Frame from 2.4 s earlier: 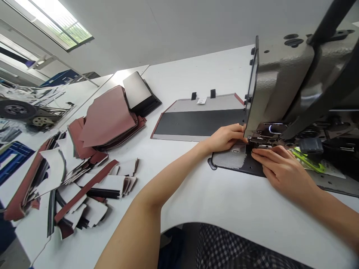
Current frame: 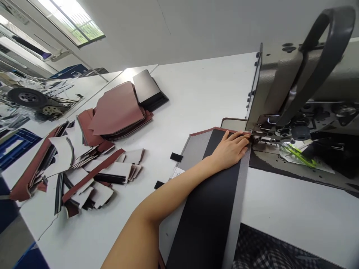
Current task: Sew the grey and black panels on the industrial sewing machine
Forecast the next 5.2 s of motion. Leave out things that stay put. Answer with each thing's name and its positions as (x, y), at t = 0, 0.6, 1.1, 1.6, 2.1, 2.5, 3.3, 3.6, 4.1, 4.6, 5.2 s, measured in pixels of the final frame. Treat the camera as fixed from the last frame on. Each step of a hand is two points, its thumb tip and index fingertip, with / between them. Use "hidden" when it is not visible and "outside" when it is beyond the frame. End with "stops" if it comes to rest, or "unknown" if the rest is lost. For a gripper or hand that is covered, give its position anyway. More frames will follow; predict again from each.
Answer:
grey and black panel with maroon back: (205, 209) (220, 194) (211, 183) (211, 183) (200, 201) (194, 202) (198, 191) (199, 191) (198, 193) (198, 195) (204, 206)
light grey strip with black edge: hidden hidden (105, 185) (180, 190) (224, 201) (217, 197) (231, 186) (230, 186) (230, 188) (230, 190) (238, 196)
left hand: (247, 148)/(249, 146) (235, 147)/(238, 138) (126, 177)/(126, 177) outside/(225, 253) (240, 139)/(245, 136) (226, 152)/(240, 150) (231, 151)/(240, 143) (231, 150)/(239, 142) (231, 150)/(240, 141) (232, 150)/(241, 142) (241, 154)/(250, 144)

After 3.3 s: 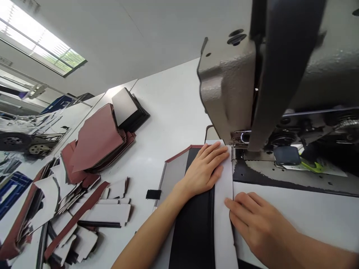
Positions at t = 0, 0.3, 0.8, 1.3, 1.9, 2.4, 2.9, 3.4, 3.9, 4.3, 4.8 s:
grey and black panel with maroon back: (192, 220) (193, 220) (192, 224) (192, 226) (201, 238) (203, 234) (198, 235) (199, 223) (201, 214) (202, 223) (202, 209)
light grey strip with black edge: (224, 217) (224, 217) (223, 220) (224, 222) (233, 231) (233, 227) (232, 231) (230, 225) (233, 220) (234, 231) (238, 218)
left hand: (220, 167)/(230, 155) (220, 166)/(228, 153) (220, 166)/(230, 152) (221, 166)/(231, 154) (231, 170)/(241, 155) (232, 166)/(241, 154) (232, 167)/(239, 152) (232, 168)/(239, 153) (233, 155)/(235, 147) (233, 197)/(241, 181) (234, 174)/(242, 164)
right hand: (239, 219)/(229, 216) (236, 215)/(228, 215) (234, 218)/(232, 223) (234, 219)/(231, 222) (248, 223)/(235, 219) (247, 217)/(236, 214) (248, 215)/(237, 215) (247, 216)/(237, 216) (250, 199)/(239, 202) (264, 251)/(243, 243) (267, 217)/(244, 214)

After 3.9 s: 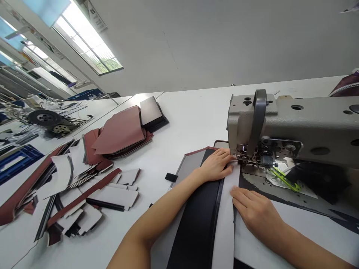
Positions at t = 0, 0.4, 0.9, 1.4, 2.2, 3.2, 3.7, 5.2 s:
grey and black panel with maroon back: (196, 215) (198, 221) (200, 208) (205, 198) (206, 178) (212, 162) (213, 152) (216, 145)
light grey strip with black edge: (225, 217) (225, 224) (230, 215) (231, 206) (230, 193) (232, 174) (233, 165) (234, 161)
left hand: (232, 166)/(235, 161) (228, 196)/(237, 186) (232, 180)/(239, 174) (232, 188)/(238, 185) (226, 184)/(238, 181) (222, 197)/(235, 191) (224, 182)/(237, 179) (226, 180)/(236, 180)
right hand: (242, 198)/(232, 201) (247, 243)/(231, 236) (253, 216)/(235, 212) (247, 234)/(233, 233) (245, 214)/(236, 207) (240, 229)/(228, 223) (243, 212)/(234, 208) (248, 200)/(235, 197)

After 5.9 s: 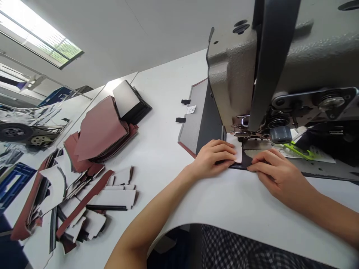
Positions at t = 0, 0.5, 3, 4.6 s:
grey and black panel with maroon back: (208, 118) (207, 115) (152, 152) (150, 247)
light grey strip with black edge: (233, 137) (232, 137) (184, 137) hidden
green thread snips: (298, 152) (298, 152) (282, 190) hidden
left hand: (233, 163)/(236, 163) (232, 165)/(238, 168) (194, 185)/(200, 174) outside
right hand: (259, 168)/(250, 172) (255, 165)/(241, 164) (270, 203)/(265, 182) (261, 220)/(238, 216)

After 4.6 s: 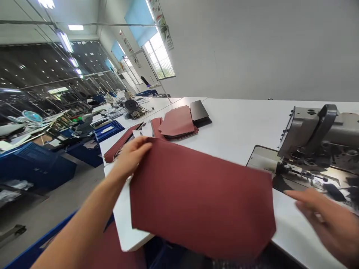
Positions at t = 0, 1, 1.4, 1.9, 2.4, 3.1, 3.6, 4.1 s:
grey and black panel with maroon back: (202, 198) (218, 205) (218, 205) (219, 204) (218, 203) (219, 206) (246, 207) (232, 206)
green thread snips: hidden (285, 215) (283, 211) (297, 227) (293, 228) (285, 216) (270, 200) (255, 185)
left hand: (153, 143)/(157, 141) (263, 209)/(264, 201) (262, 209)/(263, 197) (264, 203)/(273, 201) (266, 204)/(273, 202) (260, 207)/(266, 199) (227, 156)/(225, 149) (214, 168)/(219, 165)
right hand: (291, 214)/(274, 203) (280, 215)/(283, 214) (280, 207)/(283, 212) (289, 225)/(296, 223) (288, 226)/(294, 224) (279, 212)/(283, 214) unknown

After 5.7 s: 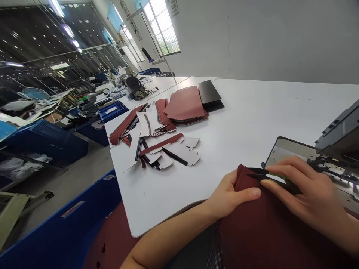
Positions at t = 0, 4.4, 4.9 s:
green thread snips: (272, 178) outside outside
left hand: (263, 191)/(263, 179) (327, 198)/(326, 181) (339, 204)/(344, 191)

